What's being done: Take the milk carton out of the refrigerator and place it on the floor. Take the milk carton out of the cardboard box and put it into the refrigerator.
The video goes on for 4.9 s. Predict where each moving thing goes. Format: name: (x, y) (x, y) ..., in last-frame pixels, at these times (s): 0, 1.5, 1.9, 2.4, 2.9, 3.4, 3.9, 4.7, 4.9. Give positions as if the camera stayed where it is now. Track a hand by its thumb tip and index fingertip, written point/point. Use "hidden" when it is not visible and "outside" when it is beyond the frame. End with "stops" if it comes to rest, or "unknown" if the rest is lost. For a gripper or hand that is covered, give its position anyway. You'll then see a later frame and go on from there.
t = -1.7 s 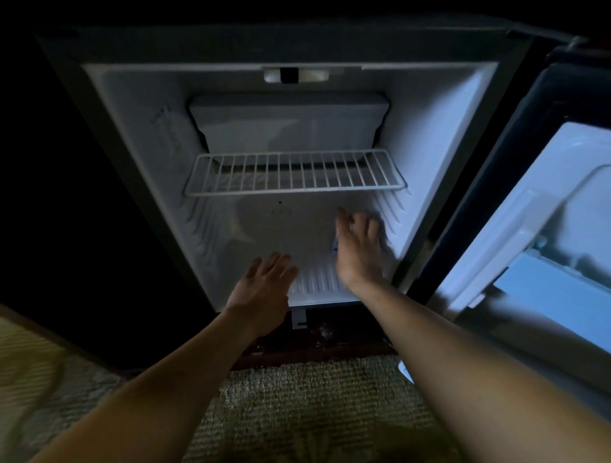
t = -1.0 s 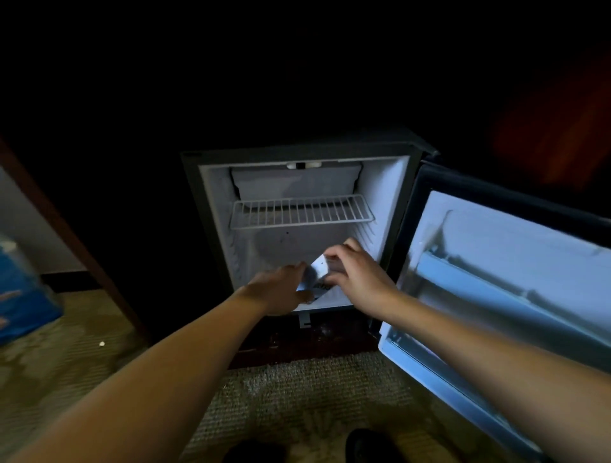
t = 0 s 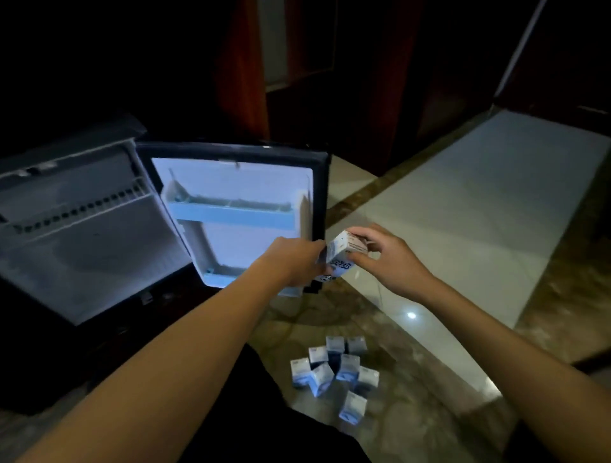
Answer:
blue and white milk carton: (341, 255) (389, 352) (370, 360) (370, 360) hidden hidden hidden hidden hidden
left hand: (333, 265)/(318, 254) (342, 337)/(344, 323) (331, 290)/(328, 277) (143, 221)/(152, 189) outside outside outside outside outside
right hand: (350, 255)/(344, 233) (385, 361)/(381, 355) (349, 309)/(342, 292) (198, 211)/(186, 189) outside outside outside outside outside

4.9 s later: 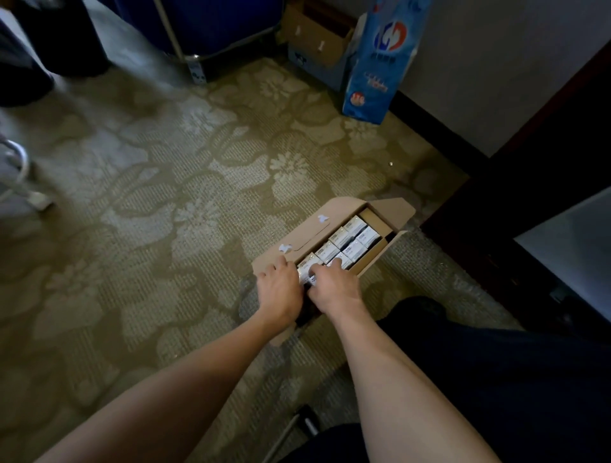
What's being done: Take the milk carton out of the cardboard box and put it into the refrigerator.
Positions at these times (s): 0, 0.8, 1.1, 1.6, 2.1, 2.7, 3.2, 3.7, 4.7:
blue and white milk carton: hidden (392, 246) (567, 224) outside outside outside outside outside outside
blue and white milk carton: (314, 281) (430, 250) (599, 238) outside outside outside outside outside outside
left hand: (300, 280)/(290, 273) (401, 261)/(392, 233) (545, 234)/(559, 210) outside outside outside outside outside (601, 188)/outside
right hand: (315, 283)/(315, 271) (435, 247)/(429, 229) (593, 230)/(602, 214) outside outside outside outside outside outside

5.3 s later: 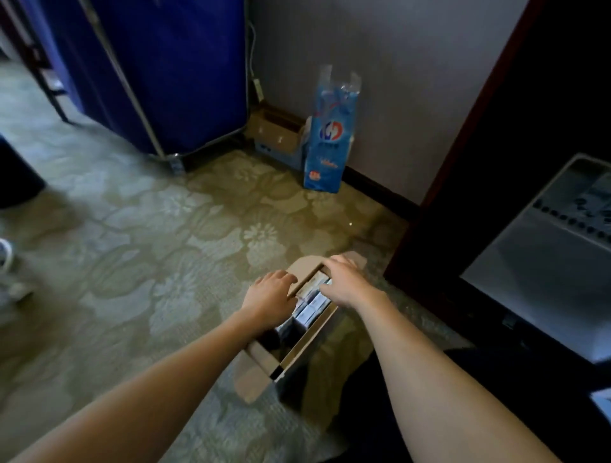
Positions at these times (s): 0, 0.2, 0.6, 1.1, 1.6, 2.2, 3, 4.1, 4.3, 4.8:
blue and white milk carton: (284, 328) (284, 328) (282, 322) (280, 332) (286, 313) (450, 240) outside outside outside outside
blue and white milk carton: (305, 319) (305, 319) (302, 320) (298, 325) (304, 310) (468, 257) outside outside outside outside
left hand: (298, 296)/(298, 278) (284, 330)/(278, 322) (288, 334)/(275, 319) (283, 340)/(272, 338) (293, 322)/(283, 313) (452, 250)/(444, 233) (600, 227)/(604, 204) (596, 223)/(590, 214) (591, 221)/(587, 213) (595, 226)/(593, 218)
right hand: (321, 283)/(324, 260) (307, 323)/(305, 301) (303, 326)/(307, 311) (296, 332)/(307, 310) (296, 328)/(301, 305) (467, 268)/(468, 248) outside outside outside outside

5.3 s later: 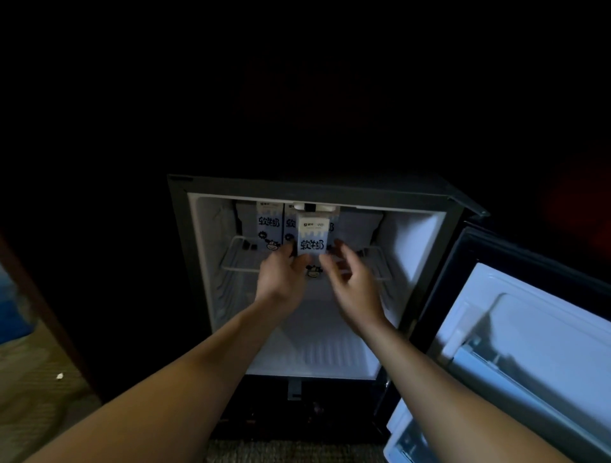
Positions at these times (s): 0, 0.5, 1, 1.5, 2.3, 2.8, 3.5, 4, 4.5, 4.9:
blue and white milk carton: (312, 245) (355, 241) (348, 234) stops
left hand: (305, 253)/(307, 250) (308, 298)/(321, 260) (314, 311)/(320, 258) (310, 318)/(318, 266) outside unknown
right hand: (321, 256)/(328, 244) (355, 247)/(357, 249) (356, 256)/(353, 252) (343, 264)/(351, 262) outside unknown

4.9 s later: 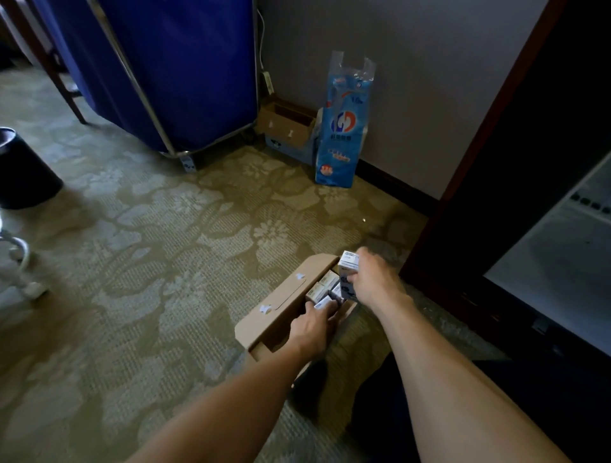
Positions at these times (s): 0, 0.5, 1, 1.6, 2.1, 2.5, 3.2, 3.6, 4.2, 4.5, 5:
blue and white milk carton: (348, 273) (346, 273) (373, 248) (565, 249) (583, 280) (573, 270) (572, 263) stops
blue and white milk carton: (326, 305) (320, 315) (330, 277) (490, 246) (558, 275) (556, 261) (553, 255) (554, 253) (556, 247) (552, 251) (552, 251)
left hand: (333, 325)/(337, 301) (324, 324)/(326, 302) (335, 259)/(336, 247) (511, 225)/(502, 208) (578, 263)/(581, 252) (544, 261)/(566, 250) (551, 259)/(574, 237) (541, 252)/(569, 232) (551, 262)/(575, 234) (561, 267)/(580, 260) (458, 241)/(460, 227)
right hand: (352, 275)/(359, 260) (353, 275)/(356, 256) (371, 241)/(381, 228) (564, 242)/(574, 227) (605, 284)/(593, 267) (581, 274)/(576, 255) (573, 266)/(579, 257) (574, 265)/(582, 257) (578, 277)/(593, 268) (579, 285)/(590, 273) (529, 224)/(547, 198)

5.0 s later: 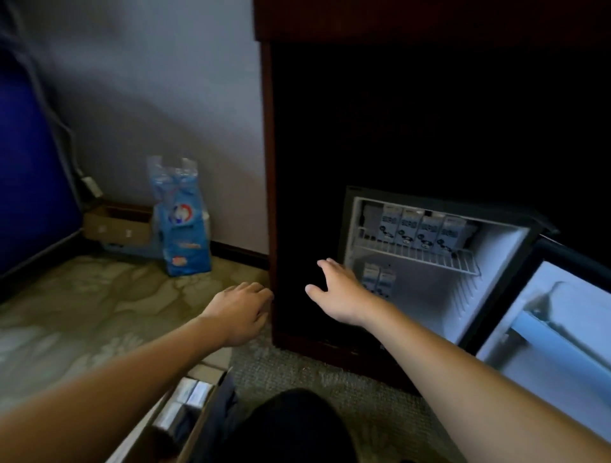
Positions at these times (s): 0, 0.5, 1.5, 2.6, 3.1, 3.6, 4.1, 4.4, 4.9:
blue and white milk carton: (169, 418) (169, 418) (167, 417) (215, 352) (199, 359) (200, 360) (199, 362) (210, 327) (348, 293)
blue and white milk carton: (199, 396) (199, 396) (199, 396) (205, 391) (191, 416) (191, 418) (178, 408) (190, 354) (320, 297)
left hand: (270, 309)/(273, 294) (161, 369)/(166, 353) (179, 421)/(169, 405) (209, 398)/(204, 383) (198, 417)/(190, 409) (193, 419)/(193, 406) (180, 401)/(186, 384) (192, 338)/(197, 314) (331, 276)/(334, 260)
right hand: (308, 280)/(319, 254) (184, 346)/(203, 311) (194, 369)/(193, 352) (219, 346)/(220, 330) (204, 352)/(204, 332) (204, 353)/(205, 334) (198, 352)/(202, 333) (212, 318)/(216, 299) (354, 286)/(349, 271)

